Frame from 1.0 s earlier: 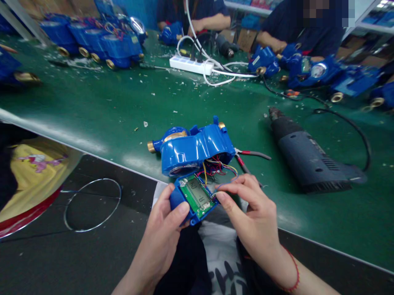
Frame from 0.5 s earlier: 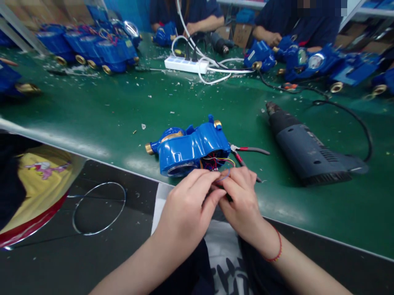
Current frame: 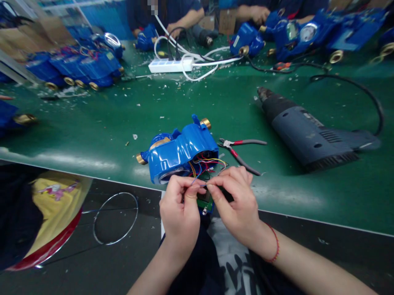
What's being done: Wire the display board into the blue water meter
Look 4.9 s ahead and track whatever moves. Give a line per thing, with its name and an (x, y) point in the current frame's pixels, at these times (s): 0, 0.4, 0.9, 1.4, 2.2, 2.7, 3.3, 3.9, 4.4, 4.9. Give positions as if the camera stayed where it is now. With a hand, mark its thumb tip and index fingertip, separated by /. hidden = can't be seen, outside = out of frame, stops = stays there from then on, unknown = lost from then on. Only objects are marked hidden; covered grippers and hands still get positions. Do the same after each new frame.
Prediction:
green display board in blue housing: (206, 205) (205, 200) (203, 204) (204, 203) (203, 204) (202, 203) (205, 200) (207, 196) (209, 205) (205, 209)
left hand: (195, 181)/(198, 188) (190, 180)/(193, 186) (193, 181)/(193, 189) (196, 181)/(195, 190) (194, 183)/(195, 191) (195, 183)/(197, 192) (192, 182)/(194, 191) (201, 180)/(201, 180) (208, 182)/(213, 184) (206, 184)/(207, 189)
right hand: (212, 184)/(208, 190) (215, 182)/(212, 189) (207, 183)/(204, 188) (209, 184)/(204, 189) (208, 185)/(205, 189) (210, 183)/(206, 190) (216, 179)/(213, 185) (218, 174)/(218, 163) (214, 179)/(216, 182) (216, 188)/(214, 186)

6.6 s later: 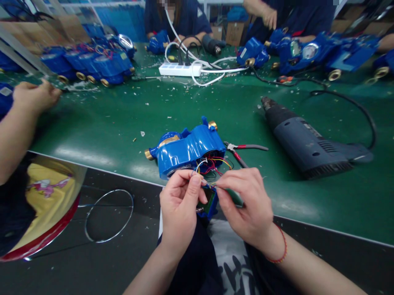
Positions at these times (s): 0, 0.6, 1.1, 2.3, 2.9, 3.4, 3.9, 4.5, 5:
green display board in blue housing: (207, 202) (209, 199) (211, 200) (214, 208) (212, 210) (210, 212) (212, 211) (209, 212) (207, 212)
left hand: (199, 174)/(201, 182) (198, 177)/(201, 184) (205, 183)/(207, 179) (211, 181)/(214, 190) (213, 181)/(214, 188) (210, 179)/(214, 186) (216, 183)/(217, 191) (215, 184)/(216, 194) (212, 184)/(212, 194)
right hand: (218, 188)/(217, 187) (216, 179)/(216, 188) (213, 182)/(214, 186) (238, 163)/(235, 173) (219, 180)/(220, 188) (232, 169)/(229, 179) (216, 182)/(221, 188) (219, 175)/(222, 184) (234, 166)/(230, 173)

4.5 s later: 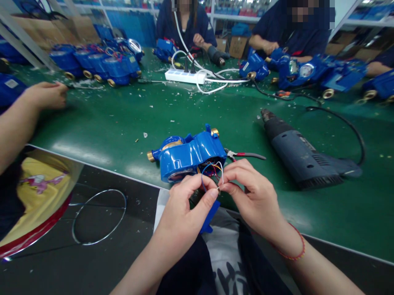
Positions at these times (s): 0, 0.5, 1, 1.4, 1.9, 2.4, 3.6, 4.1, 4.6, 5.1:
green display board in blue housing: (209, 216) (207, 216) (206, 216) (202, 216) (200, 218) (202, 218) (205, 218) stops
left hand: (216, 189)/(217, 198) (213, 189)/(212, 199) (212, 189)/(212, 196) (211, 184)/(209, 192) (213, 183)/(214, 182) (213, 184)/(218, 183) (214, 185)/(222, 182) (218, 184)/(225, 180) (217, 187)/(226, 183) (213, 186)/(221, 184)
right hand: (220, 181)/(222, 189) (235, 172)/(230, 180) (219, 183)/(220, 191) (221, 177)/(217, 187) (218, 173)/(215, 179) (223, 177)/(215, 175) (224, 183)/(222, 184) (228, 179)/(225, 185) (227, 177)/(224, 181) (234, 179)/(223, 174)

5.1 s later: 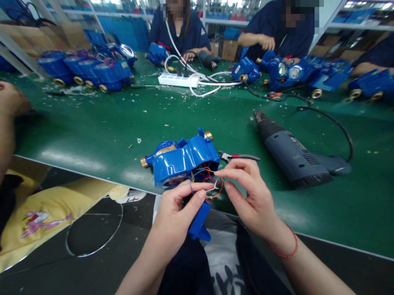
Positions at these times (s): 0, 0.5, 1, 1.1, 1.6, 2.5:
green display board in blue housing: (199, 221) (201, 218) (204, 219) (203, 218) (209, 215) (192, 208)
left hand: (207, 190)/(214, 187) (200, 187)/(205, 189) (207, 190)/(206, 196) (208, 191)/(206, 197) (207, 193)/(209, 188) (202, 218)/(183, 191)
right hand: (228, 182)/(216, 178) (226, 178)/(219, 170) (213, 191)/(211, 193) (209, 194)/(210, 195) (217, 180)/(219, 190) (216, 187)/(217, 196)

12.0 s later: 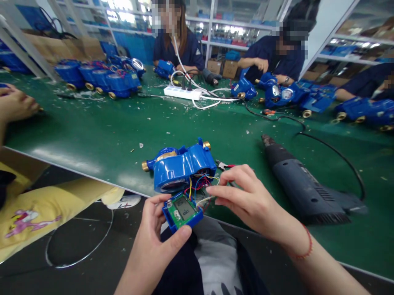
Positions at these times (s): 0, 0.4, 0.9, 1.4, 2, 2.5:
right hand: (222, 197)/(212, 195) (211, 192)/(209, 195) (241, 182)/(240, 191) (219, 181)/(220, 187) (215, 192)/(212, 194) (242, 163)/(241, 181)

